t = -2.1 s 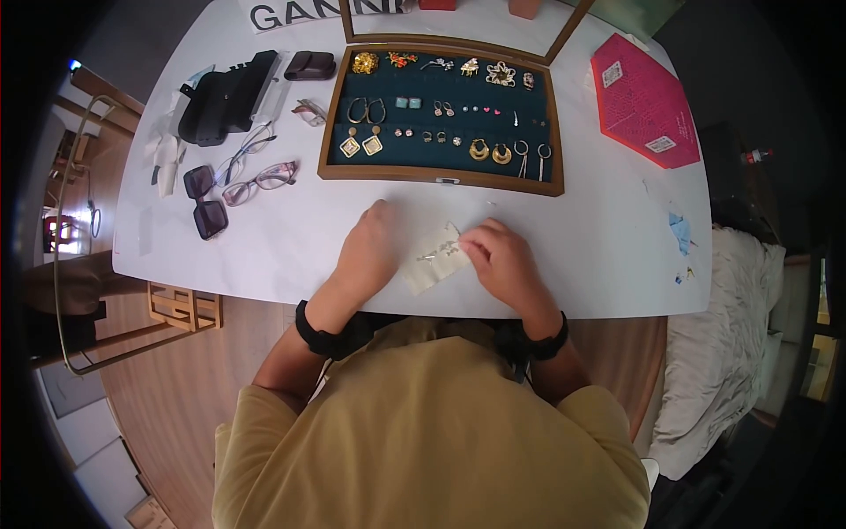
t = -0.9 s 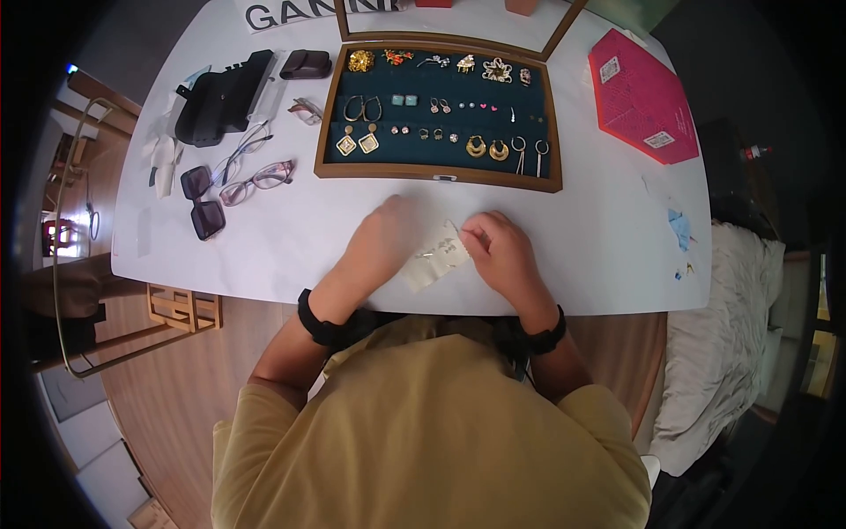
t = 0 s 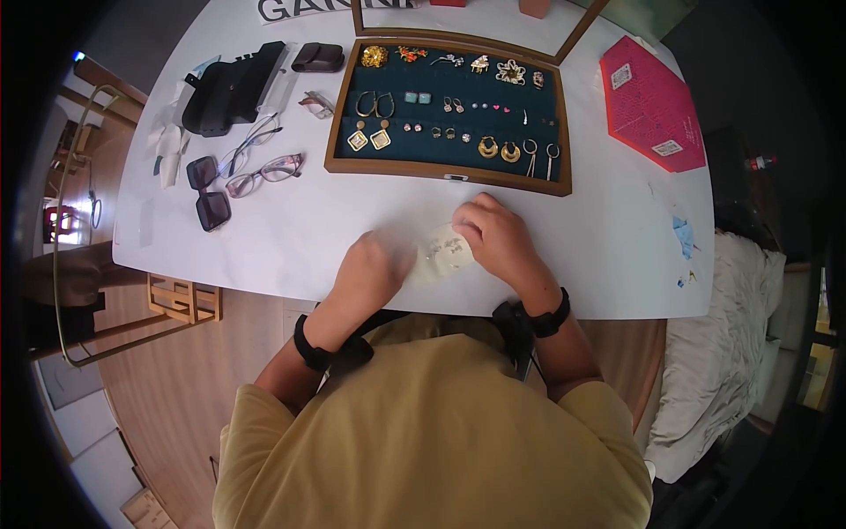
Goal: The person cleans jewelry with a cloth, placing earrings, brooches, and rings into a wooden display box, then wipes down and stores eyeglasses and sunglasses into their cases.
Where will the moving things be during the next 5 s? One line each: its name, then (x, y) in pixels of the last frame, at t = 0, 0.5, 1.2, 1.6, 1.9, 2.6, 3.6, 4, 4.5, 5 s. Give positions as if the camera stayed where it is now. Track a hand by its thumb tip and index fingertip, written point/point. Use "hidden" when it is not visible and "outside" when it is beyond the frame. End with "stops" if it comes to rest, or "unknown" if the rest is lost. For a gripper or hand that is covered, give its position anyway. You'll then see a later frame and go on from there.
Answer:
left hand: (410, 250)/(398, 245) (404, 246)/(388, 224) (453, 247)/(455, 237) (437, 243)/(442, 236) (446, 244)/(449, 237) (426, 249)/(431, 242) (427, 239)/(431, 231) (429, 235)/(432, 227) (397, 236)/(396, 229) (406, 238)/(407, 231)
right hand: (463, 226)/(462, 221) (459, 224)/(461, 224) (467, 242)/(466, 232) (467, 244)/(465, 234) (467, 243)/(465, 234) (465, 244)/(465, 234) (466, 243)/(465, 234) (465, 244)/(465, 234) (464, 245)/(465, 235) (453, 234)/(453, 225)

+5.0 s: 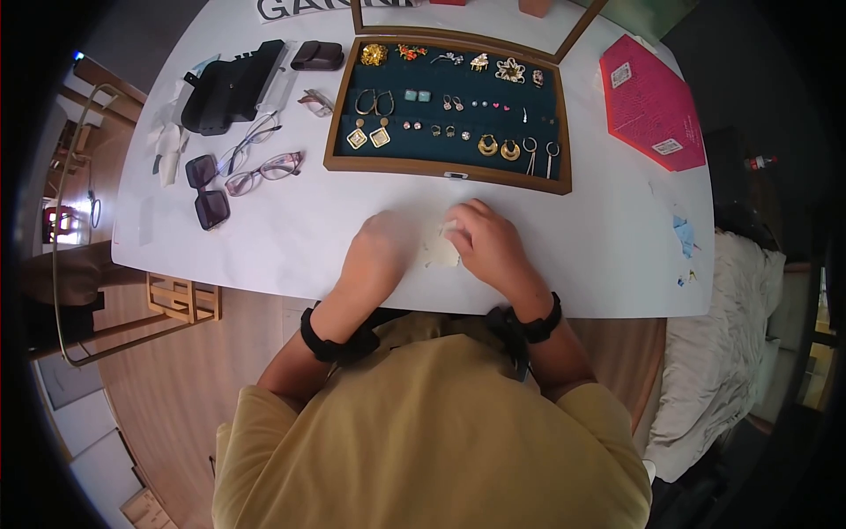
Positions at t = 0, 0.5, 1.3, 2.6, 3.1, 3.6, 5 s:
small silver stud earring: hidden hidden hidden (457, 121) (464, 118) (470, 130) (370, 65)
left hand: (406, 236)/(407, 229) (387, 221)/(385, 216) (410, 210)/(409, 203) (432, 121)/(435, 120) (446, 142)/(450, 120) (449, 140)/(459, 131) (364, 74)/(360, 69)
right hand: (453, 232)/(453, 223) (451, 228)/(452, 225) (441, 269)/(443, 263) (479, 146)/(474, 138) (478, 144)/(476, 134) (469, 152)/(466, 142) (468, 153)/(467, 143)

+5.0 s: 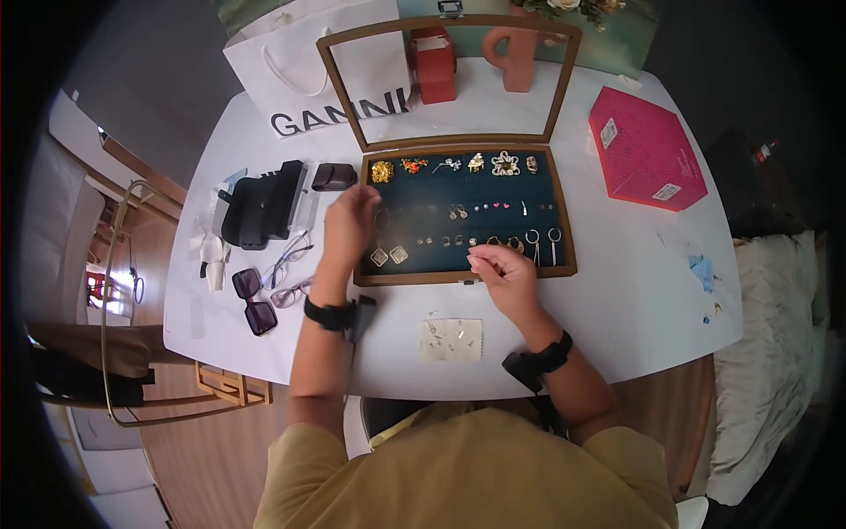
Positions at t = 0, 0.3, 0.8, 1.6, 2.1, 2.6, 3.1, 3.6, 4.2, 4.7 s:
small silver stud earring: (469, 257) (469, 257) (469, 256) (468, 256) (468, 257) (470, 262) (468, 262) (399, 185) (408, 182) (411, 184)
left hand: (374, 199)/(370, 194) (376, 184)/(374, 178) (380, 186)/(377, 181) (380, 186)/(382, 183) (412, 223)/(417, 216) (467, 271)/(470, 261) (464, 273)/(465, 264) (396, 186)/(394, 185) (405, 182)/(403, 181) (406, 185)/(407, 183)

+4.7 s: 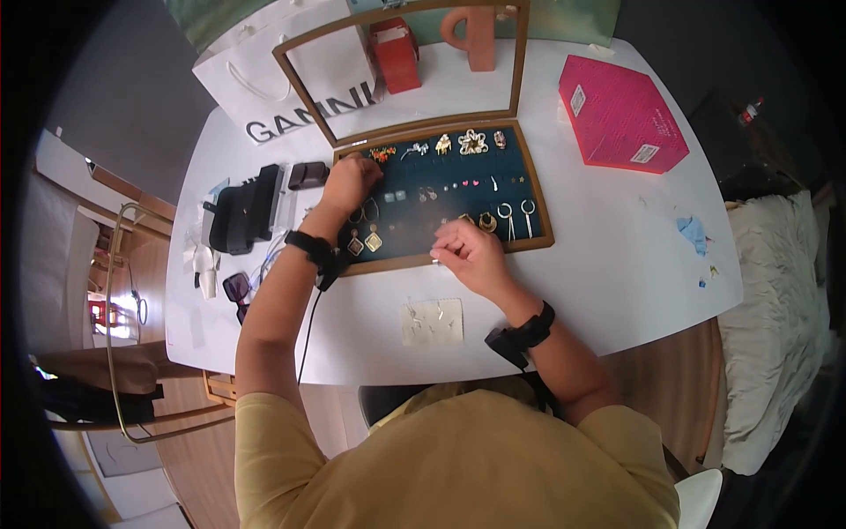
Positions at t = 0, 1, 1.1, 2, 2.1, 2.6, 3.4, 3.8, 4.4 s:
tiny thin stud earring: hidden hidden hidden (437, 301) (436, 300) (427, 301) (408, 167) (399, 166) (397, 169)
left hand: (376, 174)/(376, 172) (429, 335)/(430, 327) (431, 334)/(430, 327) (406, 252)/(413, 248) (404, 244)/(411, 239) (409, 234)/(407, 227) (365, 216)/(366, 207) stops
right hand: (434, 252)/(440, 237) (447, 321)/(446, 316) (447, 320)/(446, 314) (448, 311)/(452, 310) (446, 311)/(452, 310) (431, 301)/(438, 296) (411, 168)/(420, 167) (402, 167)/(413, 166) (405, 172)/(406, 169)

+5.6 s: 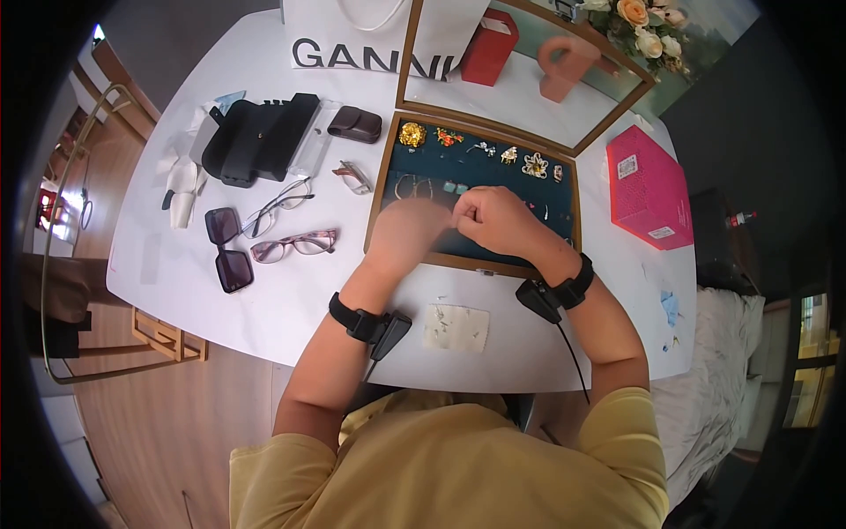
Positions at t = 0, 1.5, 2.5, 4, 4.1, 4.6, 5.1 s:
small pearl-like stud earring: (453, 216) (489, 166) stops
left hand: (452, 225)/(443, 216) (451, 214)/(441, 208) (444, 294)/(440, 289) (477, 256)/(481, 261) stops
right hand: (458, 222)/(463, 221) (492, 170)/(498, 172) (489, 321)/(494, 317) (495, 278)/(499, 274) (493, 277)/(498, 274) (497, 273)/(502, 270) (500, 272)/(503, 267)

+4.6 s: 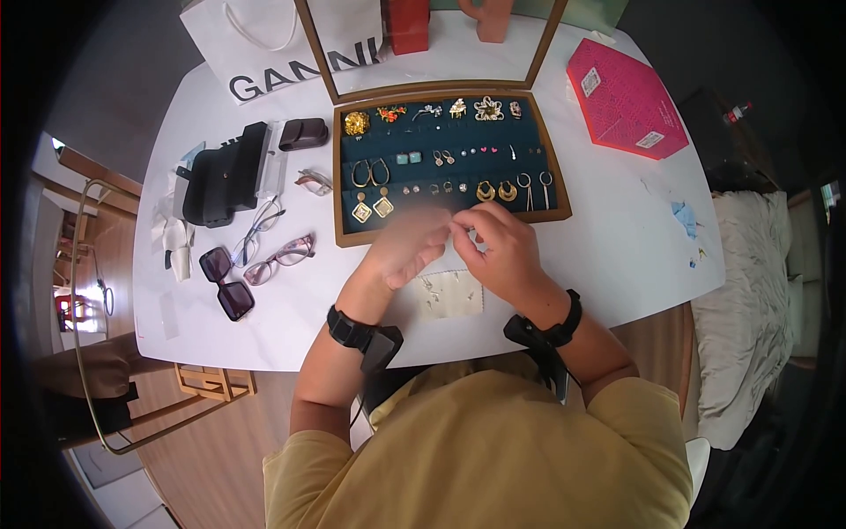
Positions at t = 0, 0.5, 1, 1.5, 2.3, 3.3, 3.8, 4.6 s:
tiny stud earring: (451, 222) (452, 219) (473, 137) (468, 120) (466, 123) (472, 127) stops
left hand: (441, 216)/(441, 216) (442, 215)/(443, 215) (442, 208)/(454, 216) (447, 209)/(458, 224) (444, 206)/(456, 222) (453, 277)/(451, 271) (458, 249)/(459, 244) (460, 244)/(468, 232)
right hand: (457, 228)/(460, 223) (460, 225)/(460, 220) (478, 139)/(478, 137) (475, 119)/(476, 123) (470, 124)/(472, 124) (472, 296)/(474, 295) (495, 257)/(489, 254) (487, 258)/(481, 236)

